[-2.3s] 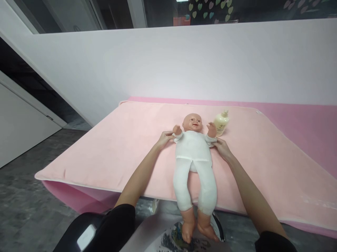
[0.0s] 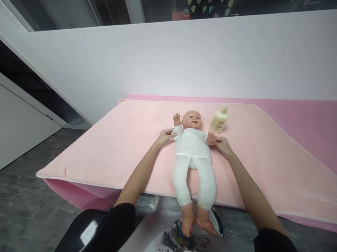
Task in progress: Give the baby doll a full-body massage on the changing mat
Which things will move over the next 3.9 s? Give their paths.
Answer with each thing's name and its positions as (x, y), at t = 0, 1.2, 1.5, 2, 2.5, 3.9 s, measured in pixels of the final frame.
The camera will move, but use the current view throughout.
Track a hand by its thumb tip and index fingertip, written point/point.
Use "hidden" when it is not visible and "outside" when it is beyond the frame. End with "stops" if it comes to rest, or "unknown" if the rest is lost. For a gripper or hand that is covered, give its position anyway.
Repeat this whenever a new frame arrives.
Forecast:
right hand: (209, 142)/(208, 138) (209, 140)/(207, 137) (211, 142)/(209, 140) (212, 142)/(209, 140) (208, 137)/(208, 138) (207, 134)/(207, 135)

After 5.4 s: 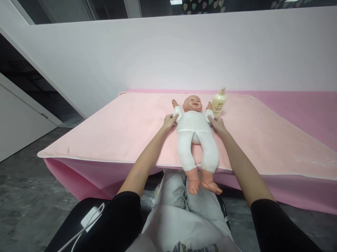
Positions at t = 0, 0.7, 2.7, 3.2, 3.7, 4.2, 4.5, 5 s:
right hand: (207, 117)/(207, 119) (209, 122)/(209, 118) (240, 130)/(244, 129) (230, 147)/(227, 144) (223, 154)/(223, 148) (218, 115)/(220, 114) (217, 115)/(228, 114) (208, 121)/(202, 111)

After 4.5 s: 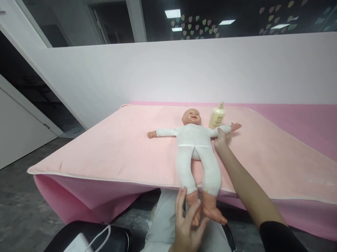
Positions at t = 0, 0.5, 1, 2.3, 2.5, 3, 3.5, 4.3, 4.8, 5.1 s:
left hand: (200, 217)/(198, 204) (184, 151)/(187, 146) (188, 192)/(192, 192) (192, 134)/(184, 148) (193, 156)/(186, 173) (182, 127)/(181, 143) (175, 170)/(177, 191) (182, 179)/(182, 202) (199, 141)/(192, 155) (194, 183)/(195, 205)
right hand: (217, 129)/(229, 128) (208, 135)/(202, 125) (216, 128)/(221, 124) (205, 133)/(201, 124) (211, 129)/(213, 121) (207, 134)/(202, 124) (218, 128)/(223, 124) (218, 128)/(225, 124) (205, 131)/(203, 122) (221, 129)/(227, 126)

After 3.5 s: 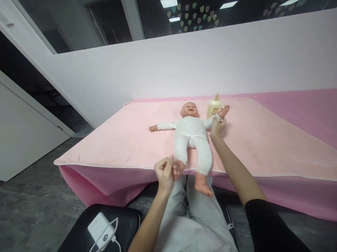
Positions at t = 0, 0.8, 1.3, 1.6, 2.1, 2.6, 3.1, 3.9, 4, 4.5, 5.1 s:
left hand: (171, 152)/(173, 169) (176, 159)/(177, 176) (191, 129)/(186, 142) (186, 162)/(188, 179) (179, 118)/(182, 132) (168, 148)/(175, 162) (180, 139)/(182, 153) (177, 124)/(179, 138) (176, 138)/(179, 154) (177, 115)/(179, 128) (166, 137)/(170, 155)
right hand: (214, 118)/(219, 115) (214, 118)/(221, 114) (201, 122)/(200, 113) (217, 119)/(223, 116) (201, 123)/(199, 115) (219, 121)/(224, 119) (210, 119)/(215, 114) (209, 119)/(212, 114) (214, 119)/(219, 117) (204, 122)/(203, 115) (216, 119)/(221, 116)

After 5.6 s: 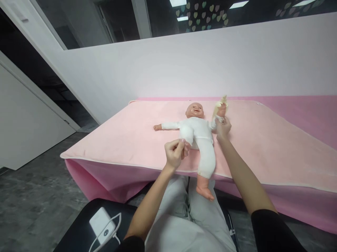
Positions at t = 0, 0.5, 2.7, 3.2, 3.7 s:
left hand: (184, 140)/(186, 153) (184, 134)/(187, 148) (172, 121)/(173, 120) (172, 121)/(173, 120) (169, 117)/(164, 114)
right hand: (216, 120)/(220, 115) (208, 124)/(206, 116) unknown

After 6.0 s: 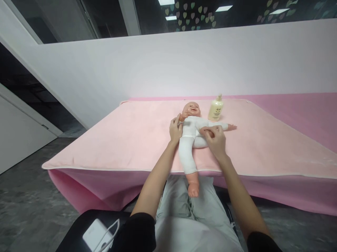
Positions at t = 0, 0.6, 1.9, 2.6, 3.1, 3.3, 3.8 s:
right hand: (210, 129)/(206, 129) (215, 136)/(212, 135) (223, 158)/(220, 155) (222, 141)/(222, 139) (212, 127)/(209, 126) (212, 143)/(211, 140) (209, 134)/(207, 132)

